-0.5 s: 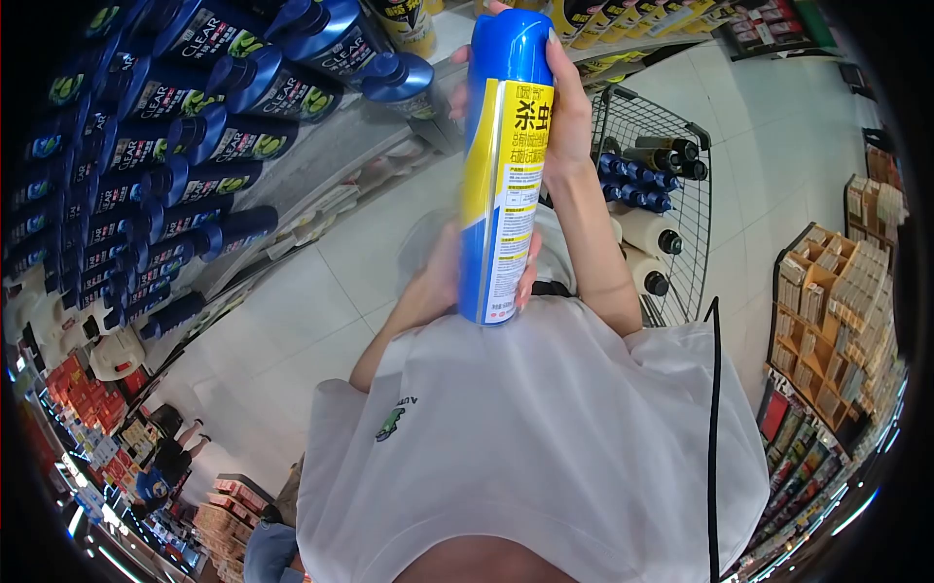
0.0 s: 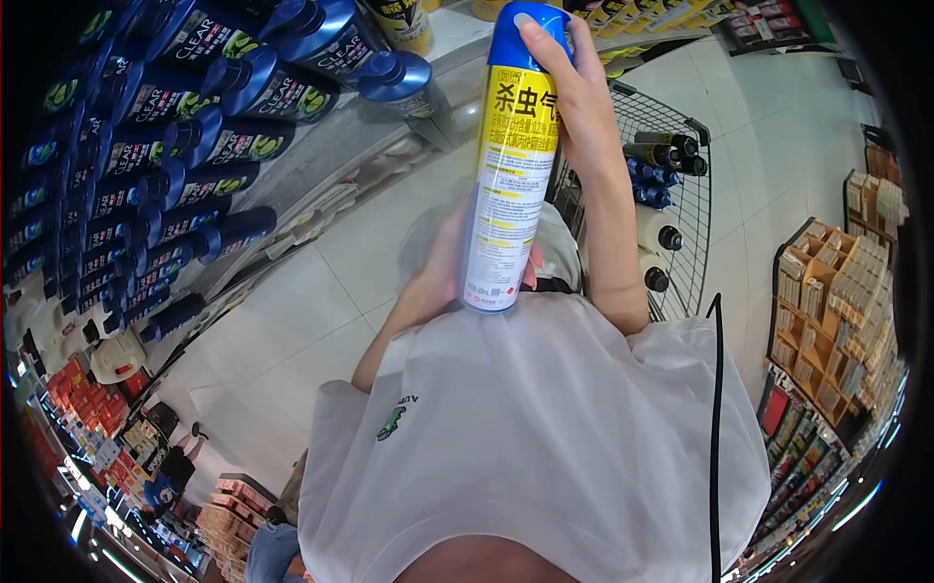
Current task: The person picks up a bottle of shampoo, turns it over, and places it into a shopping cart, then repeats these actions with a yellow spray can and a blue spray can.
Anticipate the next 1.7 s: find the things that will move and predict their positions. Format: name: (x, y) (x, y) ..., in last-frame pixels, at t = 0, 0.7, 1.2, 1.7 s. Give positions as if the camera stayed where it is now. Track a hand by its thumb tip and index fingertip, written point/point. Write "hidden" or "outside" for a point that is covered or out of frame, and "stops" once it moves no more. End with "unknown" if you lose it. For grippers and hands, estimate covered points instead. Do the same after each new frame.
blue and yellow insecticide spray can: (512, 163) (513, 156) (507, 159) (566, 145)
left hand: (475, 183)/(535, 213) (463, 177)/(523, 196) (459, 180)/(523, 196) (448, 200)/(460, 148)
right hand: (523, 23)/(524, 11) (538, 22)/(549, 22) (528, 28)/(541, 17) (673, 62)/(667, 57)

